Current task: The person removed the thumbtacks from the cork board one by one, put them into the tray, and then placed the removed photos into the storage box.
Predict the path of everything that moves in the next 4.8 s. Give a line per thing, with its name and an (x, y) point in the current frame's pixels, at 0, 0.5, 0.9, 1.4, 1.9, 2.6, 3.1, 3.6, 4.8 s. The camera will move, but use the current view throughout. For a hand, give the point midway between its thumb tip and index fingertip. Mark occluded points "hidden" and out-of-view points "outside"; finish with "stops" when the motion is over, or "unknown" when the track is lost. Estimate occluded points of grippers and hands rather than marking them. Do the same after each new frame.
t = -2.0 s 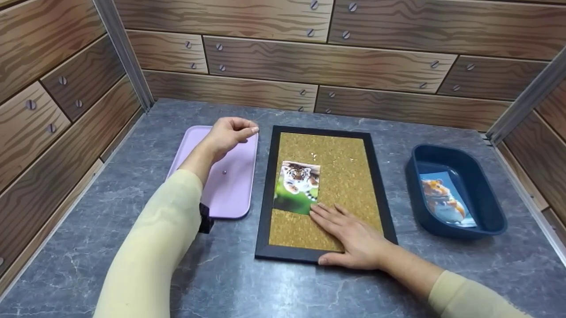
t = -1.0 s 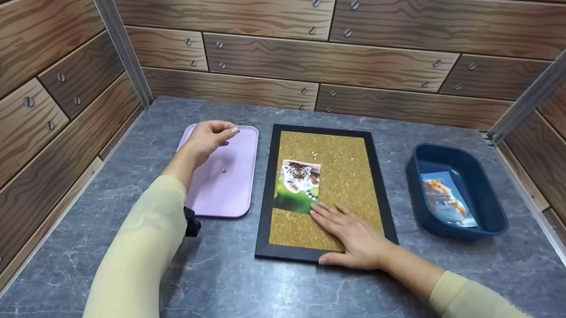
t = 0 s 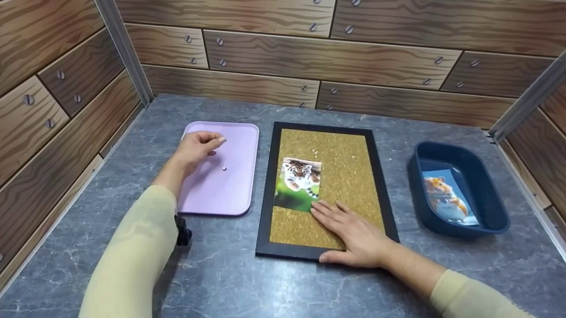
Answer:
small silver thumbtack: (224, 139) (220, 143) (218, 146) (218, 153) (218, 156) (219, 163) stops
left hand: (236, 145) (232, 149) (231, 151) (230, 158) (230, 159) (228, 153) (227, 143) (240, 136) (279, 137)

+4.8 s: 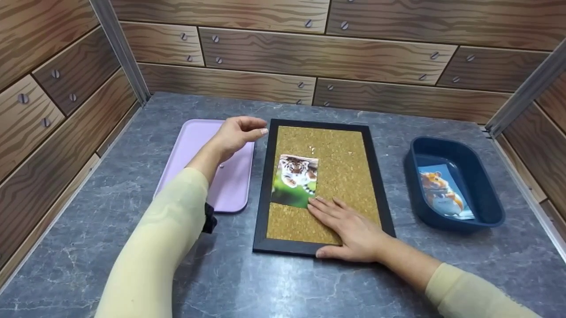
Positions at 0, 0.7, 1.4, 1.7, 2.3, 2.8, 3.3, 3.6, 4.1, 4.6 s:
left hand: (276, 133) (289, 139) (295, 144) (299, 148) (305, 153) (304, 158) (304, 159) (304, 159) (306, 157) (308, 151)

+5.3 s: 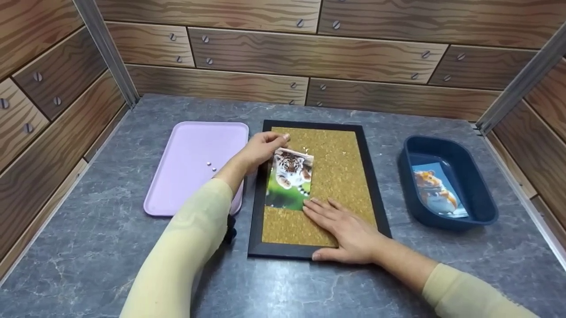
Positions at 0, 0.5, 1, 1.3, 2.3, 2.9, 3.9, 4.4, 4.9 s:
left hand: (297, 144) (293, 145) (291, 152) (291, 158) (289, 168) (289, 176) (287, 179) stops

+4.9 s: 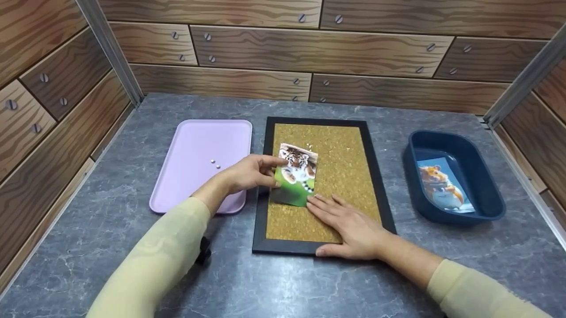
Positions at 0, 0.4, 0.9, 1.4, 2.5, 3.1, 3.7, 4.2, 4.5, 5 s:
tiger photo: (295, 175) (295, 175) (296, 175) (295, 174) (287, 138) (304, 121) (322, 118) (322, 117) (323, 118) (335, 121)
left hand: (292, 179) (292, 177) (293, 177) (293, 175) (284, 146) (301, 132) (317, 128) (317, 126) (319, 127) (330, 130)

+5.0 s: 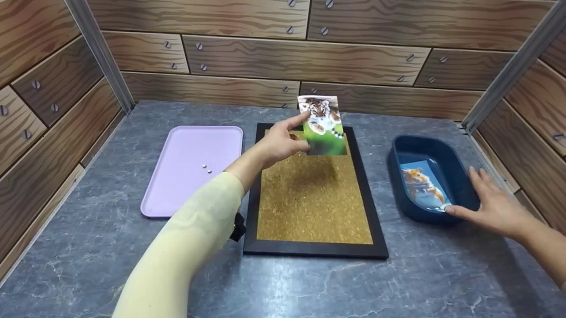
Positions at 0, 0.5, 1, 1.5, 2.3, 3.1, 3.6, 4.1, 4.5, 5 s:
tiger photo: (322, 125) (338, 132) (352, 134) (367, 137) (391, 144) (416, 163) (422, 167) (422, 170) stops
left hand: (318, 135) (332, 140) (348, 142) (361, 144) (384, 152) (408, 168) (415, 172) (416, 174) stops

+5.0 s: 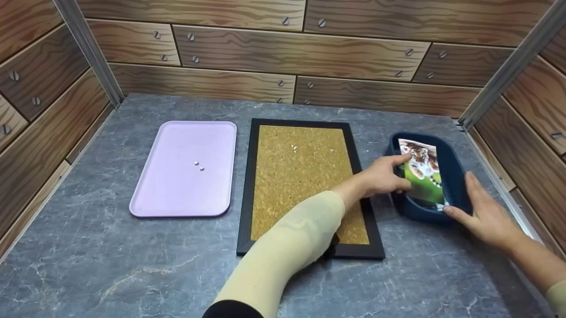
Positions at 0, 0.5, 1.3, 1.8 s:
left hand: (416, 174) (422, 176) (429, 179) (427, 177)

